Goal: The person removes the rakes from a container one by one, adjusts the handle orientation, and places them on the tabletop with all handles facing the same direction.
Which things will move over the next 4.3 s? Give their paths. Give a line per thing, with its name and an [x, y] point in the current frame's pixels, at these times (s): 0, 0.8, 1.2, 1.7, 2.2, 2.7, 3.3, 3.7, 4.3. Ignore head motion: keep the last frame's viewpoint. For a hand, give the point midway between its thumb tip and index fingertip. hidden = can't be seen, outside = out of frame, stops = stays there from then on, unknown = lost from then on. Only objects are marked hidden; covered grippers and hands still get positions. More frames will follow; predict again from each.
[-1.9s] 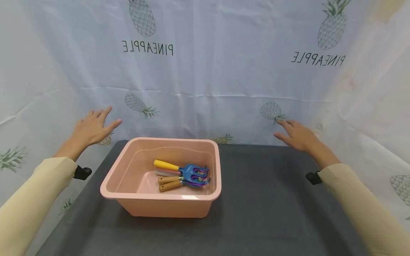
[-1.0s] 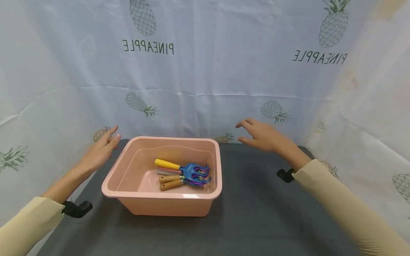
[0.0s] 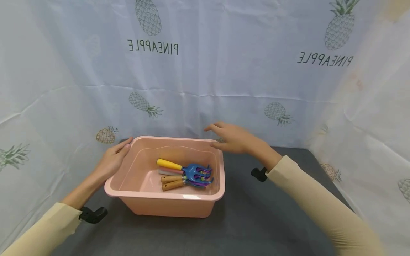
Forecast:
right hand: [205, 139] [173, 146] [170, 150] [169, 158] [164, 161] [163, 165] [162, 165] [161, 164] [160, 162]

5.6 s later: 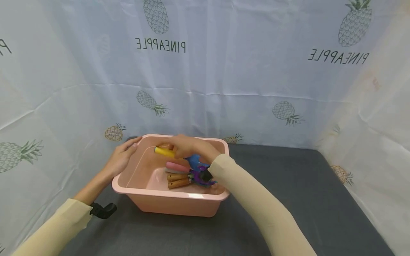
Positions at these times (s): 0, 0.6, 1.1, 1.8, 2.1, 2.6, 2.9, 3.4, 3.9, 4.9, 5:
blue rake with yellow handle: [184, 157] [188, 145] [208, 138] [240, 138] [248, 138] [260, 141] [266, 143] [270, 146] [269, 153] [265, 163] [265, 164]
right hand: [165, 152] [169, 138] [182, 132] [215, 130] [224, 131] [236, 133] [242, 135] [247, 139] [250, 148] [249, 160] [249, 160]

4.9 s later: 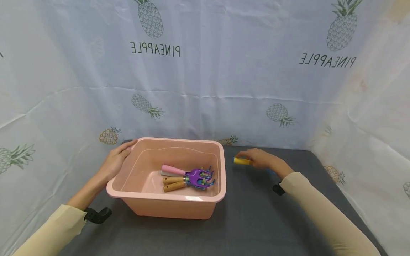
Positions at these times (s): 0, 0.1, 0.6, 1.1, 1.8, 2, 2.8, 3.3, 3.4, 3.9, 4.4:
right hand: [244, 161] [244, 162] [243, 164] [243, 167] [243, 166] [243, 166] [245, 154] [244, 143] [242, 141] [214, 141] [178, 148]

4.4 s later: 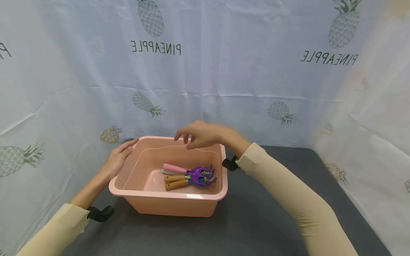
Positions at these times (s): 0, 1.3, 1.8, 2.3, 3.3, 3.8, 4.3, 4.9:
right hand: [180, 146] [170, 161] [164, 165] [167, 167] [161, 166] [164, 169] stops

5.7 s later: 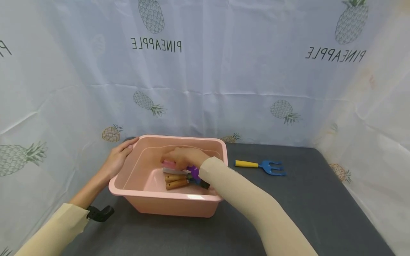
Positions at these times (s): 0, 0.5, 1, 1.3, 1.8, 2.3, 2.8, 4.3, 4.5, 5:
purple rake with pink handle: [189, 169] [188, 169] [185, 164] [183, 162] [181, 157] [186, 149] [198, 146] [260, 156] [265, 158] [273, 167]
right hand: [166, 166] [166, 167] [166, 159] [163, 157] [162, 152] [166, 144] [176, 140] [233, 147] [238, 150] [252, 158]

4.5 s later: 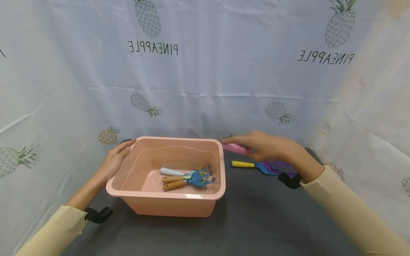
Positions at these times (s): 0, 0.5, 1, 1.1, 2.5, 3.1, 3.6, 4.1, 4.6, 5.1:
purple rake with pink handle: [259, 157] [267, 165] [267, 177] [267, 178] [260, 184] stops
right hand: [233, 149] [248, 157] [250, 170] [249, 171] [246, 183] [245, 183] [245, 184] [242, 185] [241, 169] [233, 152]

